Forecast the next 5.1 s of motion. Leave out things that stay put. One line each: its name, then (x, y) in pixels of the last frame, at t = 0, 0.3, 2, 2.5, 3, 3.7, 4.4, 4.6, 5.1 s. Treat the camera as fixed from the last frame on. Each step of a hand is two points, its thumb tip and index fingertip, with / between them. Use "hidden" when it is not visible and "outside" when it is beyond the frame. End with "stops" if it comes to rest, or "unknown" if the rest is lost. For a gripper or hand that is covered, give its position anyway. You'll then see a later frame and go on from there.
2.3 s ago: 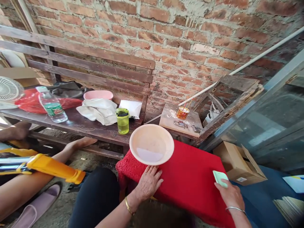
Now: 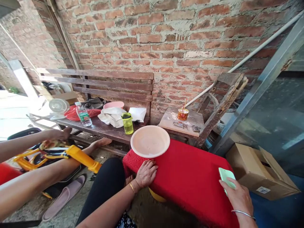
mint green scrub brush: (227, 177) (212, 173) (208, 152) (189, 155) (207, 170) (248, 201) (233, 204) (211, 195) (171, 178)
left hand: (155, 170)/(158, 167) (155, 170)/(158, 167) (157, 173)/(159, 168) (155, 171)/(159, 168) (154, 171)/(159, 168) (153, 170)/(158, 167) (153, 170)/(158, 167) (154, 171)/(159, 167) (143, 165)/(149, 161)
right hand: (223, 178)/(225, 179) (207, 176)/(210, 174) (199, 150)/(203, 152) (186, 159)/(189, 157) unknown

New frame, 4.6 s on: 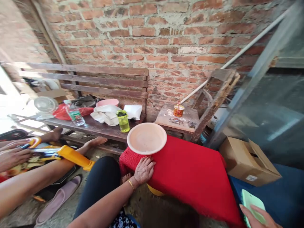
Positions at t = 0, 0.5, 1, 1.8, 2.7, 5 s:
mint green scrub brush: (205, 183) (168, 171) (174, 168) (229, 198) (205, 180) hidden
left hand: (151, 166)/(156, 162) (140, 161)/(146, 157) (137, 149)/(138, 147) (144, 154)/(144, 151) (145, 153)/(146, 151) (176, 153)/(173, 145)

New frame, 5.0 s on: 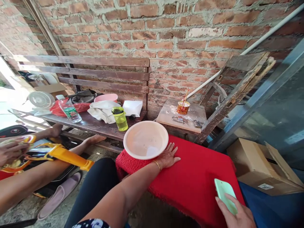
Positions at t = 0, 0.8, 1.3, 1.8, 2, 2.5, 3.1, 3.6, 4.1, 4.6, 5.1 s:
mint green scrub brush: hidden (217, 163) (211, 150) (188, 156) (220, 167) (192, 158) (205, 177) (253, 202) (232, 208) (170, 180) outside
left hand: (180, 158)/(177, 147) (177, 155)/(175, 147) (175, 155)/(175, 147) stops

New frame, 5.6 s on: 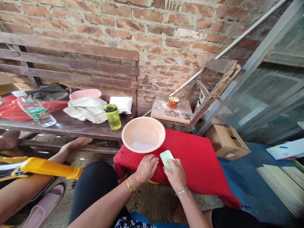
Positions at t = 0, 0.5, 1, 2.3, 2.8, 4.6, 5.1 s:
mint green scrub brush: (167, 160) (213, 173) (177, 167) (211, 164) (170, 146) (192, 150) (192, 150)
left hand: (156, 162)/(158, 161) (152, 161)/(156, 158) (152, 162)/(156, 158) (163, 168)/(165, 159) (163, 167)/(164, 157) (191, 129)/(191, 135) unknown
right hand: (168, 167)/(168, 162) (203, 174)/(207, 173) (175, 176)/(175, 170) (207, 166)/(210, 165) (168, 151)/(169, 147) (188, 152)/(189, 150) (189, 152)/(190, 150)

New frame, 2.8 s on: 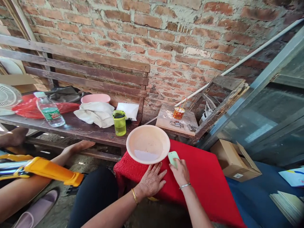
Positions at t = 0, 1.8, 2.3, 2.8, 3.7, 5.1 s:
mint green scrub brush: (174, 158) (196, 165) (196, 165) (203, 166) (177, 163) (190, 153)
left hand: (165, 182)/(167, 170) (197, 143)/(197, 149) unknown
right hand: (172, 164)/(173, 160) (193, 167)/(193, 165) (193, 167)/(194, 165) (201, 166)/(202, 166) (177, 169)/(177, 165) (186, 155)/(189, 154)

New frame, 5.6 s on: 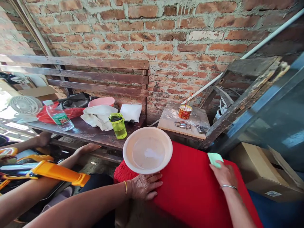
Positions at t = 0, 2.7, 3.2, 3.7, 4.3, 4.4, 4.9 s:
mint green scrub brush: (216, 160) hidden (182, 155) (256, 191) (213, 179) (243, 193) (178, 174)

